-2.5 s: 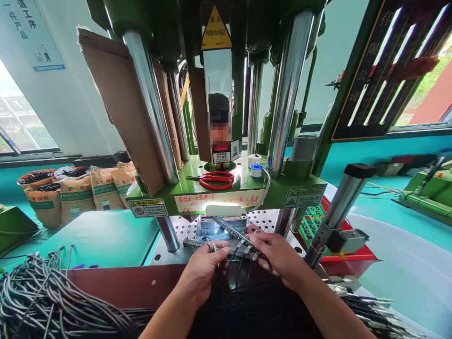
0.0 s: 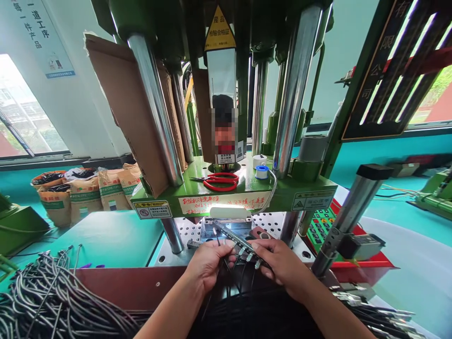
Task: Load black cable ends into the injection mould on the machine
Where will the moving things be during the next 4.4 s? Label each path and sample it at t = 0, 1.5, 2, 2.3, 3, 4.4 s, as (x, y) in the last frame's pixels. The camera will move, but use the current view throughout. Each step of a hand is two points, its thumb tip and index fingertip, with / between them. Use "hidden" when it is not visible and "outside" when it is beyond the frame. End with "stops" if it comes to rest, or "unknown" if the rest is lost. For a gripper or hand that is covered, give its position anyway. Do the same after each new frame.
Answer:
left hand: (234, 245)/(234, 246) (218, 237)/(216, 238) (233, 238)/(227, 244) (230, 245)/(220, 252) (220, 249)/(217, 254) (222, 241)/(218, 254)

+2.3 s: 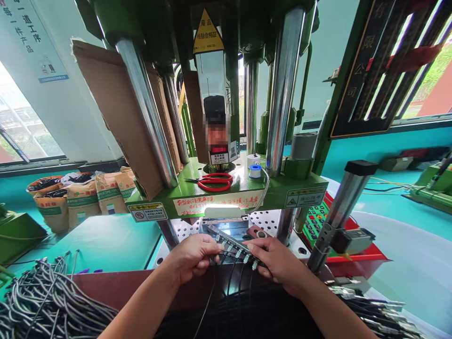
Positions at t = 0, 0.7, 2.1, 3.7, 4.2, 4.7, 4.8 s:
bunch of black cables with metal plugs: (227, 271) (227, 271) (227, 272) hidden (222, 251) (218, 254) (216, 254)
left hand: (226, 245)/(216, 252) (217, 249)/(214, 255) (219, 242)/(216, 254) unknown

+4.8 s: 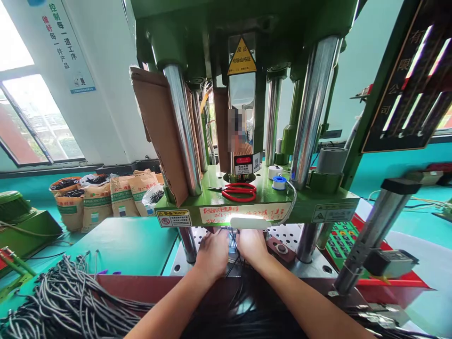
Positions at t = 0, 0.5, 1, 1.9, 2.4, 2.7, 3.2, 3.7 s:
bunch of black cables with metal plugs: (235, 264) (235, 264) (234, 263) (246, 259) (247, 258) (239, 254) (238, 255) (236, 256)
left hand: (229, 241)/(233, 241) (224, 243)/(232, 233) (224, 248)/(230, 231) (245, 241)/(256, 233) (243, 242)/(251, 231) (227, 246)/(235, 231) (230, 245)/(236, 230) (231, 241)/(236, 229)
right hand: (241, 233)/(237, 229) (241, 231)/(237, 229) (236, 230)/(234, 228) (262, 236)/(255, 234) (258, 234)/(253, 230) (252, 238)/(249, 236) (246, 234)/(245, 234) (237, 232)/(239, 229)

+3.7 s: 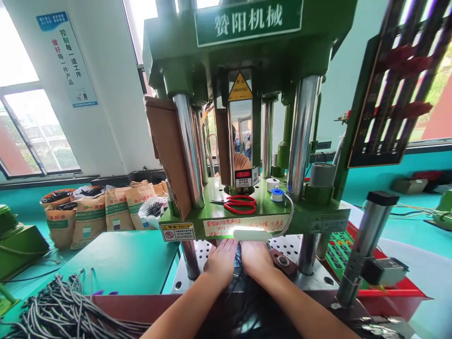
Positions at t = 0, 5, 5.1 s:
bunch of black cables with metal plugs: (239, 270) (217, 306) (236, 318)
right hand: (239, 244)/(241, 241) (245, 294)/(246, 292) (255, 325)/(245, 311)

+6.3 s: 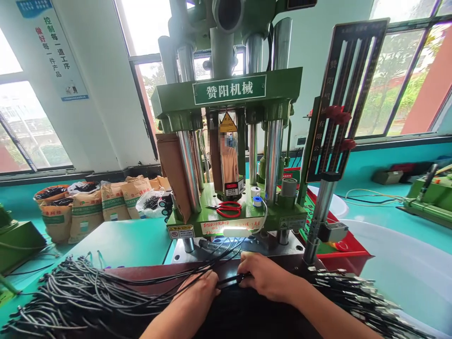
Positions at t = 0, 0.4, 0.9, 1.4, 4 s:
bunch of black cables with metal plugs: (228, 282) (226, 278) (225, 280) (224, 279) (276, 294)
right hand: (241, 286)/(243, 285) (236, 286)/(237, 279) (236, 283)/(237, 284) (236, 283)/(236, 284) (267, 285)/(252, 274)

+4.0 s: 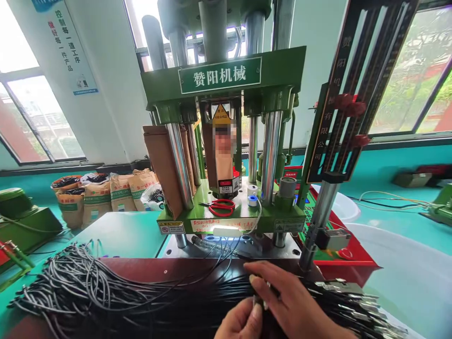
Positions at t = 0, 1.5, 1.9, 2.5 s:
slotted metal holder bar: (214, 248) hidden hidden (285, 284)
bunch of black cables with metal plugs: (258, 302) (270, 332) (275, 333) hidden

